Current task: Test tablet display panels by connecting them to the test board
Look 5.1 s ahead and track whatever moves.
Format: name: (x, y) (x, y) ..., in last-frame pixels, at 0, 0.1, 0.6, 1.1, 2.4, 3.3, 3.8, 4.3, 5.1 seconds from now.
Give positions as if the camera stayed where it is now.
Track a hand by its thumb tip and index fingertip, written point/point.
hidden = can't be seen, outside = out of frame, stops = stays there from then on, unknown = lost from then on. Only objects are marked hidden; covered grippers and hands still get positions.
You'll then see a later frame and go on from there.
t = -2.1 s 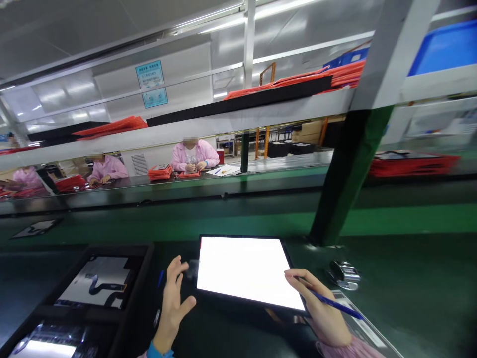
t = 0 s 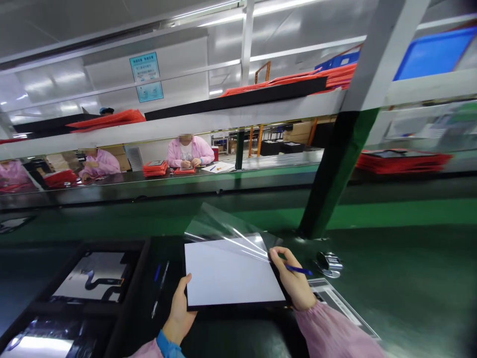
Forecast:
tablet display panel: (233, 271) (233, 273) (230, 270) (228, 270) (219, 263) (218, 263) (220, 266) (234, 293) (233, 337)
blue pen: (297, 270) (301, 271) (306, 278) (226, 308) (292, 282) (322, 303) (319, 298) (322, 337) outside
clear protective film: (227, 234) (231, 234) (229, 251) (228, 270) hidden hidden hidden hidden hidden
left hand: (192, 273)/(198, 271) (190, 271)/(198, 269) (182, 267)/(196, 265) (181, 270)/(197, 263) (178, 268)/(187, 263) (177, 268)/(181, 258) (179, 269)/(186, 260) unknown
right hand: (272, 249)/(272, 255) (273, 249)/(274, 255) (275, 252)/(266, 249) (227, 288)/(205, 288) (265, 268)/(258, 244) (306, 287)/(298, 277) (303, 283)/(299, 282) (280, 305)/(280, 307) (315, 308)/(298, 295)

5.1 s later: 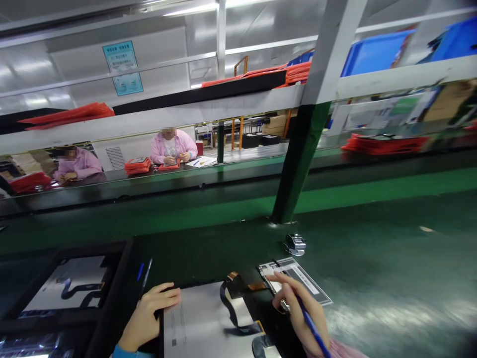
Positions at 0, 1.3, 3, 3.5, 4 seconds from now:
tablet display panel: (212, 323) (209, 314) hidden hidden (169, 222)
blue pen: (313, 328) (253, 312) hidden hidden (141, 249)
left hand: (173, 310)/(174, 303) (231, 315)/(223, 323) (164, 265)/(172, 272) (184, 284)/(188, 288) outside
right hand: (281, 286)/(268, 276) (240, 304)/(227, 298) unknown

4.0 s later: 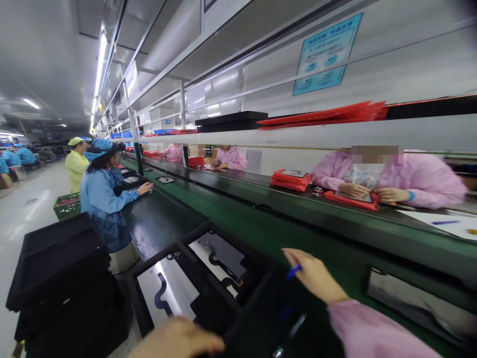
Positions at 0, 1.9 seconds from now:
tablet display panel: (222, 261) outside
tablet display panel: (170, 293) outside
blue pen: (294, 271) outside
black foam tray: (200, 280) outside
left hand: (211, 331)/(213, 314) outside
right hand: (286, 250)/(281, 254) outside

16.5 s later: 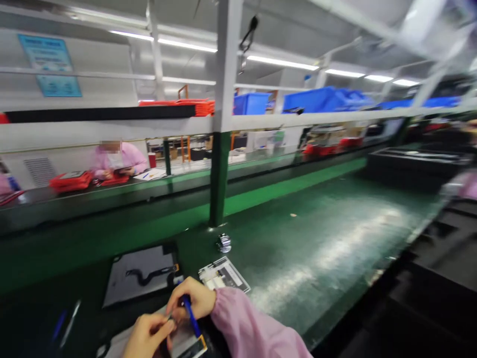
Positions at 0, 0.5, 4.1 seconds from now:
tablet display panel: (157, 343) outside (152, 348)

